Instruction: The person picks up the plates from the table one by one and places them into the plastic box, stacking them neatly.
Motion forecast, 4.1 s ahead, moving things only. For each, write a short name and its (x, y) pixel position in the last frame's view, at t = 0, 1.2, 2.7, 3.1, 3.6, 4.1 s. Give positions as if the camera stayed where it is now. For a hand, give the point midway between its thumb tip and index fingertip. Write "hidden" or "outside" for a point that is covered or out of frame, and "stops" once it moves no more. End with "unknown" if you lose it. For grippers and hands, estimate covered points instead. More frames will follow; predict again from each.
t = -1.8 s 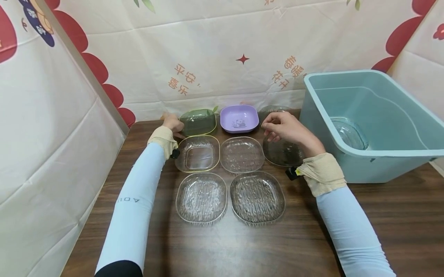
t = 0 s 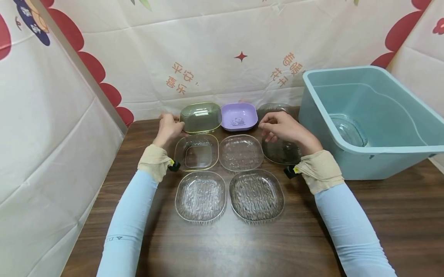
green translucent gold-rimmed plate: (201, 118) (231, 131) (241, 130) (248, 123) (254, 119) (257, 116)
left hand: (191, 123) (217, 133) (223, 124) (225, 126) stops
right hand: (266, 127) (261, 119) (265, 121) (273, 114) (278, 109) (281, 108)

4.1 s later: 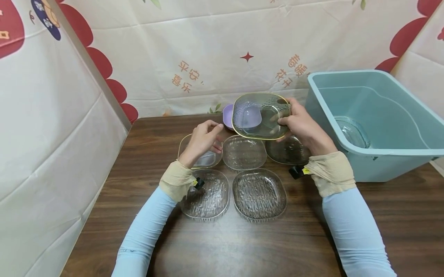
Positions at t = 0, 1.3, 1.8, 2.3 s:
green translucent gold-rimmed plate: (262, 116) (271, 102) (282, 81) (317, 65)
right hand: (286, 108) (299, 94) (312, 73) (347, 57)

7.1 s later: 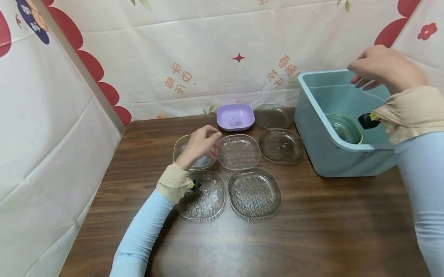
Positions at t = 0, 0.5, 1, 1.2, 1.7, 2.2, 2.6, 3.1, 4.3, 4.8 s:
clear gold-rimmed plate: (198, 156) (198, 156) (198, 156) (198, 156) (198, 156) (198, 156) (198, 156) (197, 150) (196, 148) (193, 144)
left hand: (228, 133) (227, 133) (228, 134) (227, 133) (223, 133) (211, 149) (213, 156) (214, 166) (213, 166) (209, 159)
right hand: (356, 72) (294, 81) (266, 112) (266, 117) (266, 124) (269, 122) (269, 122) (269, 123) (266, 127) (265, 128)

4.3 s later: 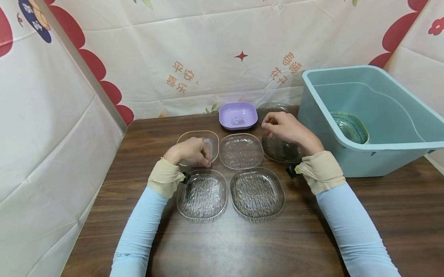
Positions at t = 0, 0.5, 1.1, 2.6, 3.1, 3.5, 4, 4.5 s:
clear gold-rimmed plate: (198, 147) (194, 144) (197, 135) (232, 139) (239, 144) (238, 142) (239, 136) (246, 128)
left hand: (215, 165) (211, 158) (210, 152) (232, 162) (239, 166) (235, 163) (239, 157) (240, 140)
right hand: (270, 126) (268, 127) (267, 128) (254, 126) (256, 129) (259, 128) (263, 124) (270, 118)

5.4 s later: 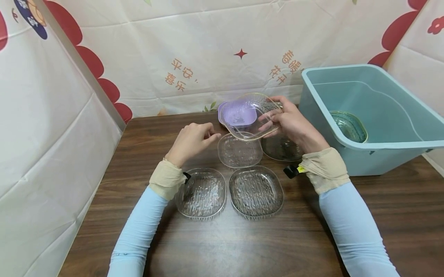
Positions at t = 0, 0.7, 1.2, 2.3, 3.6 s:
clear gold-rimmed plate: (253, 117) (258, 102) (272, 75) (328, 80) hidden
right hand: (277, 109) (285, 94) (301, 70) (355, 68) unknown

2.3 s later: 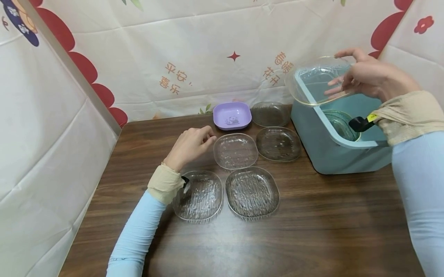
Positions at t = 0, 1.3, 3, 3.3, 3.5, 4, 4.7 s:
clear gold-rimmed plate: (320, 81) hidden hidden hidden (343, 124) stops

